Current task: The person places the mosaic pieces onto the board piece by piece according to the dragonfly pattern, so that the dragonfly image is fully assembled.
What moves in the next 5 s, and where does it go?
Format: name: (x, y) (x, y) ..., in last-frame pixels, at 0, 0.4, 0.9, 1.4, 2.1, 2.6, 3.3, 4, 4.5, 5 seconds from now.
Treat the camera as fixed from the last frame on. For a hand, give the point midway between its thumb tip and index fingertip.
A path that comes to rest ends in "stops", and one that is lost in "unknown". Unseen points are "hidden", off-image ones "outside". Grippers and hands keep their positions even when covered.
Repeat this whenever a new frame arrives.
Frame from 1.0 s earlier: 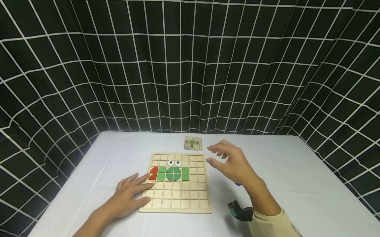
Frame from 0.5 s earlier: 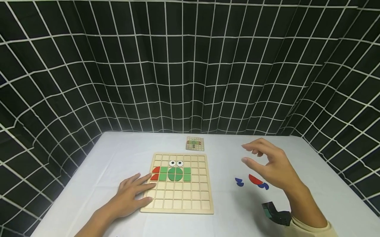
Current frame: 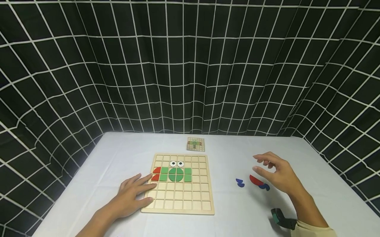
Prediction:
red quarter-circle piece: (253, 179) (253, 179) (253, 178) (250, 178) (248, 177) (249, 177) (250, 166) (229, 158) (210, 154) (199, 158)
right hand: (256, 163) (257, 173) (257, 180) (256, 179) (252, 177) (251, 178) (252, 169) (229, 159) (211, 154) (200, 158)

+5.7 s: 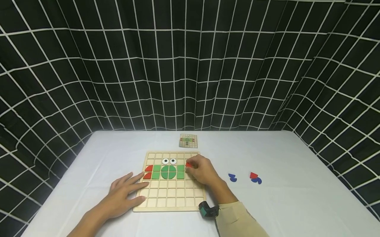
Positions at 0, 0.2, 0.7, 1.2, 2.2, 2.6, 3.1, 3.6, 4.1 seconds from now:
right hand: (189, 165) (189, 167) (189, 168) (200, 157) (263, 160) (260, 168) (254, 176) (254, 174) (254, 172)

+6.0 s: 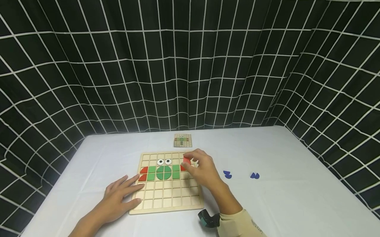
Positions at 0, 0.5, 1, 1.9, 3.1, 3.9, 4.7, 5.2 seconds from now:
red quarter-circle piece: (186, 161) (184, 170) (184, 174) stops
blue semicircle piece: (226, 172) (226, 172) (226, 172) (226, 172) (226, 172) (223, 173) (220, 164) (210, 157)
right hand: (186, 161) (183, 169) (183, 173) (200, 157) (229, 164) (226, 174) (224, 166) (213, 159)

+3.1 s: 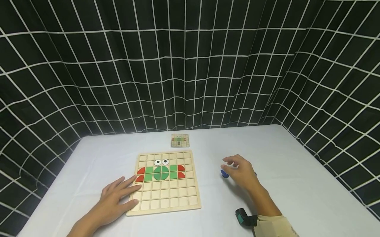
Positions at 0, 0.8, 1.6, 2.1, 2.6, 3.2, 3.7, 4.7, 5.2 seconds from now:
blue semicircle piece: (223, 172) (220, 172) (217, 164) (207, 157) (185, 158) (166, 164) (159, 171) (158, 183) (158, 184)
right hand: (226, 164) (223, 174) (221, 165) (210, 159) (187, 161) (169, 165) (161, 172) (160, 184) (161, 184)

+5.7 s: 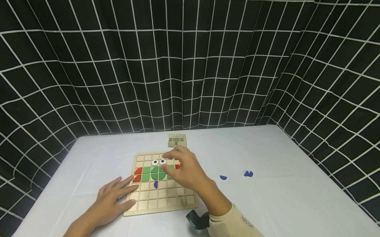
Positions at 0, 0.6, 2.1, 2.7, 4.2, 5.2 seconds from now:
blue semicircle piece: (223, 178) hidden (222, 175) (223, 175) (197, 175) (201, 174)
right hand: (166, 163) (199, 151) (224, 177) (225, 176) (201, 175) (204, 176)

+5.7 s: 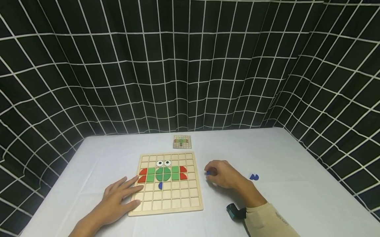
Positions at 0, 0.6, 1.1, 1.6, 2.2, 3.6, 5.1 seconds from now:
blue semicircle piece: (208, 173) (196, 168) (176, 170) (166, 176) (164, 184) stops
right hand: (210, 175) (197, 169) (176, 172) (165, 176) (165, 185) (172, 175) (256, 163)

